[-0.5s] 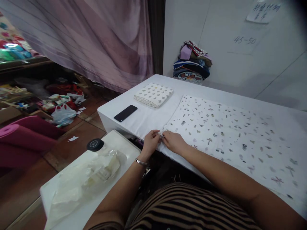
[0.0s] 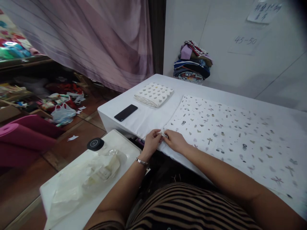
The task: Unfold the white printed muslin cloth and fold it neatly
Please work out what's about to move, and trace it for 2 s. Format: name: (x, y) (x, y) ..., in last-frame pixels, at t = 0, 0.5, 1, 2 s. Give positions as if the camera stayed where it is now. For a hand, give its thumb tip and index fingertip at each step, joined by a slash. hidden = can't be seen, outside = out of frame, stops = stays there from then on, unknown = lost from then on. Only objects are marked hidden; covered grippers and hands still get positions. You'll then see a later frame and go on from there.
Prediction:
right hand: (164, 138)/(165, 138) (164, 137)/(165, 138) (162, 138)/(162, 137) (190, 146)/(186, 136)

